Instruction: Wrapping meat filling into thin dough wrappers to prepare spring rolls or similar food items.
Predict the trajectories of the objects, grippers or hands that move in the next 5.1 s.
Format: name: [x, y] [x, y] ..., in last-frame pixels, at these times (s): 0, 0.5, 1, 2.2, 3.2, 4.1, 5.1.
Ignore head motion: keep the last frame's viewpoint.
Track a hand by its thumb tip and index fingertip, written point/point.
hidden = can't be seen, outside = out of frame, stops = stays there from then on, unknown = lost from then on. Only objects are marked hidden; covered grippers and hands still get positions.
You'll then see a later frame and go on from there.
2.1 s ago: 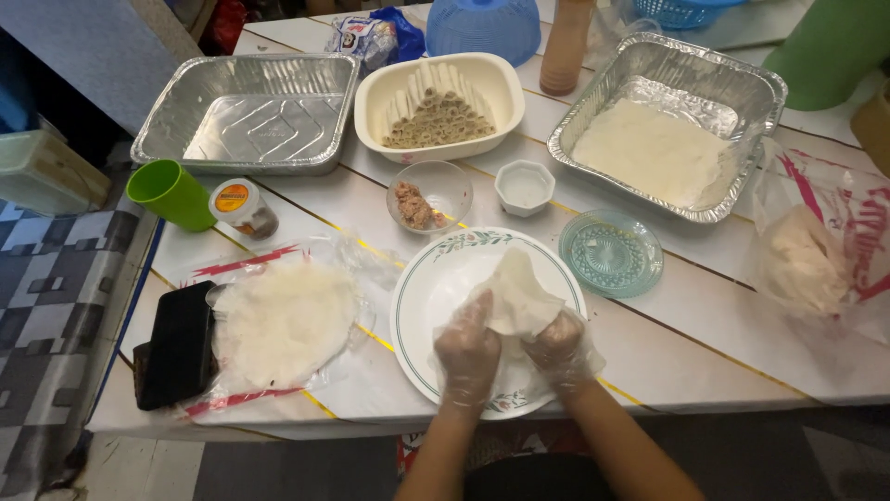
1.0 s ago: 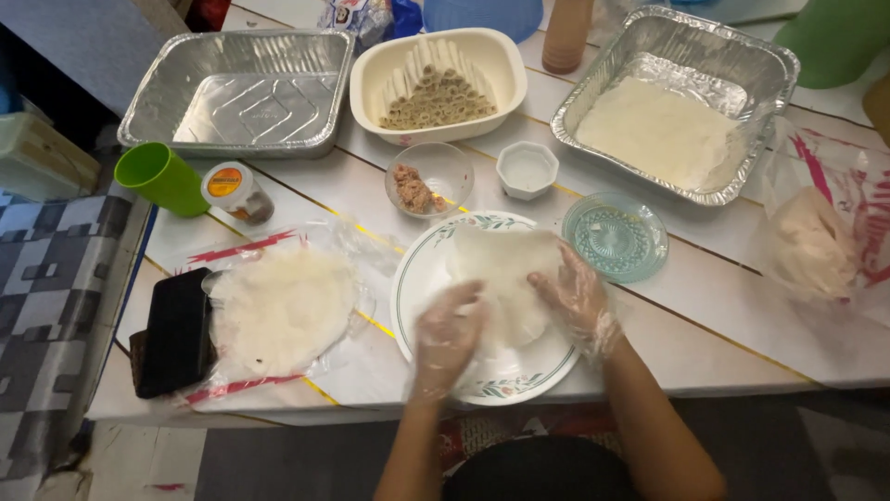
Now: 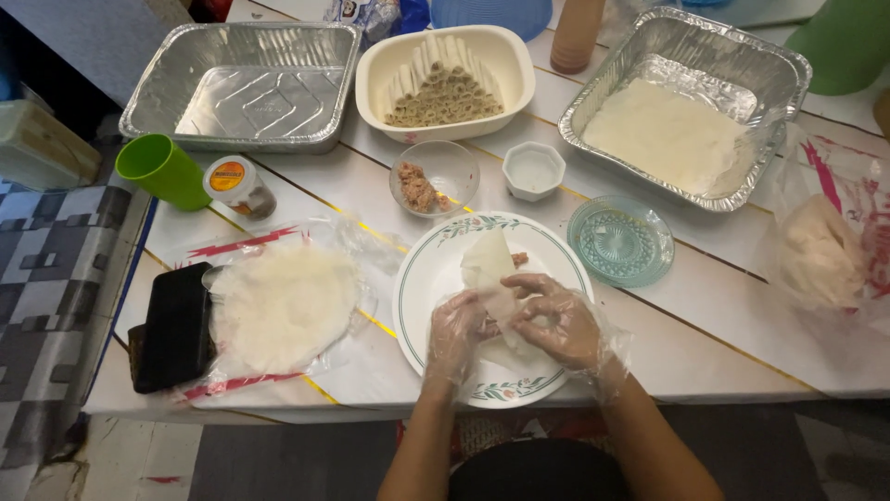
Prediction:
thin white spring roll wrapper: [492, 278] [494, 288] [520, 313] [513, 301] [496, 301] [508, 302] [525, 307]
left hand: [499, 314]/[499, 299] [482, 292]/[487, 291] [489, 277]/[485, 252] [461, 292]/[464, 265] [461, 301]/[464, 279] [489, 325]/[478, 281] [482, 275]/[485, 279]
right hand: [508, 326]/[510, 324] [494, 348]/[493, 287] [545, 265]/[538, 274] [523, 274]/[525, 260] [536, 344]/[525, 337] [537, 355]/[528, 319] [557, 258]/[558, 254]

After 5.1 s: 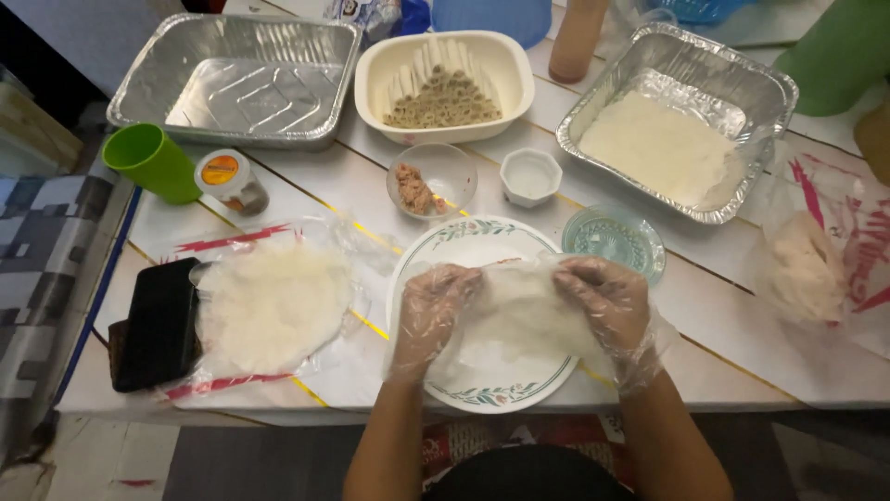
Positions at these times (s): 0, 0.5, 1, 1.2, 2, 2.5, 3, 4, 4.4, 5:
thin white spring roll wrapper: [523, 313] [522, 315] [520, 325] [518, 326] [524, 333] [519, 315] [491, 303] [506, 330] stops
left hand: [481, 279]/[483, 284] [447, 272]/[476, 275] [476, 287]/[479, 280] [478, 291]/[481, 284] [502, 300]/[503, 282] [489, 286]/[494, 287] [502, 295]/[500, 291] [520, 305]/[508, 311] [510, 306]/[501, 319] [506, 300]/[505, 323]
right hand: [556, 265]/[557, 261] [558, 264]/[559, 259] [518, 299]/[515, 277] [517, 288]/[520, 262] [519, 296]/[512, 272] [534, 251]/[535, 233] [508, 305]/[511, 297] [518, 298]/[516, 303] [509, 298]/[516, 286] [520, 305]/[519, 289]

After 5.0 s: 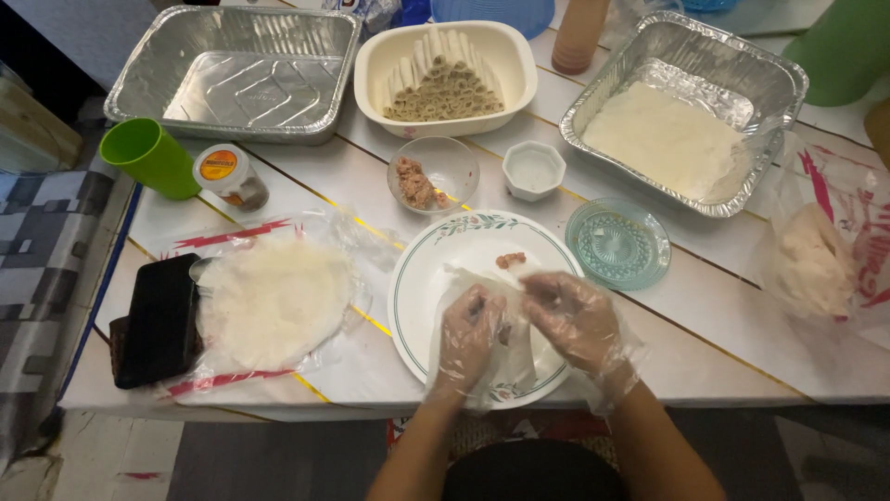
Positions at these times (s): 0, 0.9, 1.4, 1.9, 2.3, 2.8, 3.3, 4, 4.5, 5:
thin white spring roll wrapper: [509, 323] [508, 301] [513, 313] [514, 308] [517, 305] [520, 305] [523, 319] [521, 325] [530, 332] [532, 329]
left hand: [508, 297]/[507, 320] [523, 286]/[519, 310] [514, 292]/[518, 321] [506, 294]/[514, 318] [509, 300]/[522, 320] [497, 295]/[505, 315] [516, 297]/[520, 297] [517, 292]/[506, 289] [533, 305]/[535, 300] [523, 295]/[519, 298]
right hand: [522, 302]/[522, 285] [541, 304]/[538, 287] [512, 297]/[514, 290] [517, 304]/[519, 294] [528, 291]/[529, 299] [541, 288]/[540, 291] [527, 294]/[534, 297] [535, 294]/[532, 305] [545, 298]/[541, 296] [540, 285]/[541, 293]

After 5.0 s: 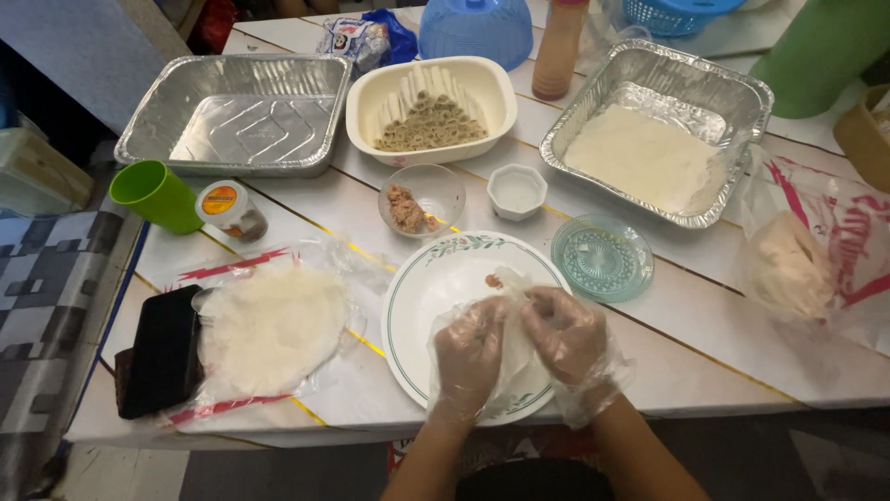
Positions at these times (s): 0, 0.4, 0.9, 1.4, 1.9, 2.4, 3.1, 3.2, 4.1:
thin white spring roll wrapper: [516, 342] [512, 339] [514, 340] [514, 345] [511, 355] [494, 367] [457, 366] [459, 362] [455, 338]
left hand: [505, 310]/[503, 313] [484, 306]/[488, 306] [506, 303]/[507, 305] [504, 306]/[504, 317] [510, 312]/[500, 320] [481, 336]/[481, 337] [501, 392]/[484, 407] [488, 381]/[476, 396] [496, 344]/[494, 358]
right hand: [520, 299]/[522, 307] [532, 295]/[530, 303] [521, 305]/[525, 318] [510, 309]/[514, 300] [517, 300]/[521, 304] [501, 327]/[505, 333] [515, 358]/[512, 354] [514, 338]/[509, 334] [496, 329]/[502, 316]

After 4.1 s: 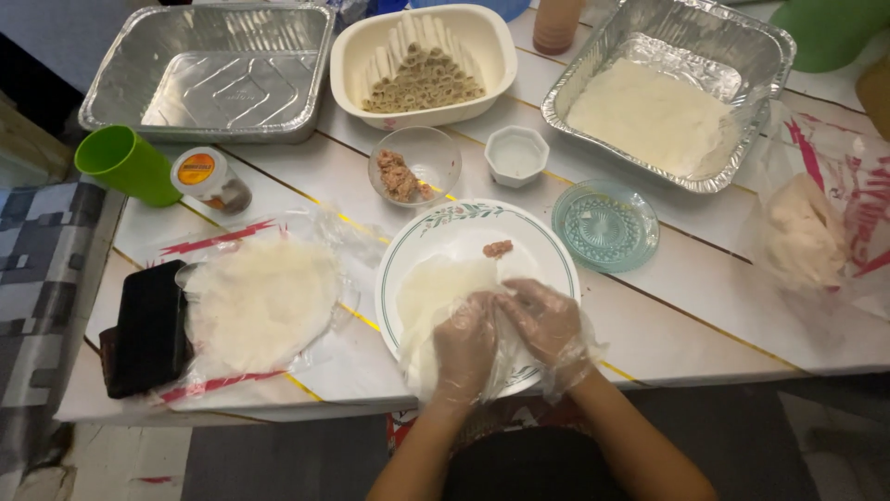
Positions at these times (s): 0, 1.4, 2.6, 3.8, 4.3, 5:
thin white spring roll wrapper: [452, 309] [493, 310] [507, 319] [490, 285] [497, 273] [494, 291]
left hand: [494, 314]/[492, 329] [500, 287]/[502, 293] [496, 281]/[498, 285] [481, 278]/[474, 292] [451, 278]/[449, 287] [482, 288]/[486, 289]
right hand: [494, 299]/[500, 285] [513, 287]/[511, 273] [508, 284]/[510, 290] [503, 276]/[509, 289] [555, 258]/[546, 266] [495, 295]/[507, 286]

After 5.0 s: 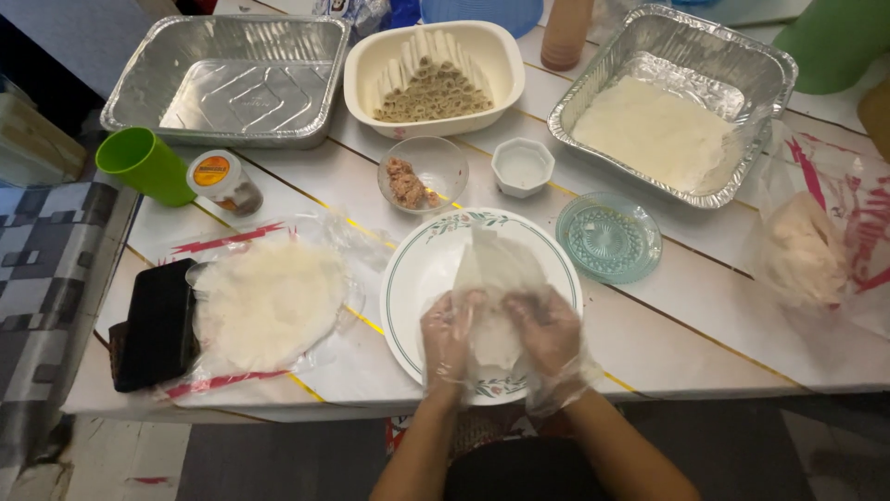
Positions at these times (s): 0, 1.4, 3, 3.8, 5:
thin white spring roll wrapper: [498, 299] [508, 315] [565, 271] [507, 316] outside
thin white spring roll wrapper: hidden hidden [436, 289] [383, 331] [645, 64]
left hand: [487, 295]/[490, 297] [504, 290]/[496, 281] [383, 281]/[382, 286] [334, 282]/[356, 300] [595, 46]/[573, 31]
right hand: [499, 303]/[510, 295] [526, 268]/[518, 273] [601, 273]/[613, 263] [611, 214]/[605, 204] outside

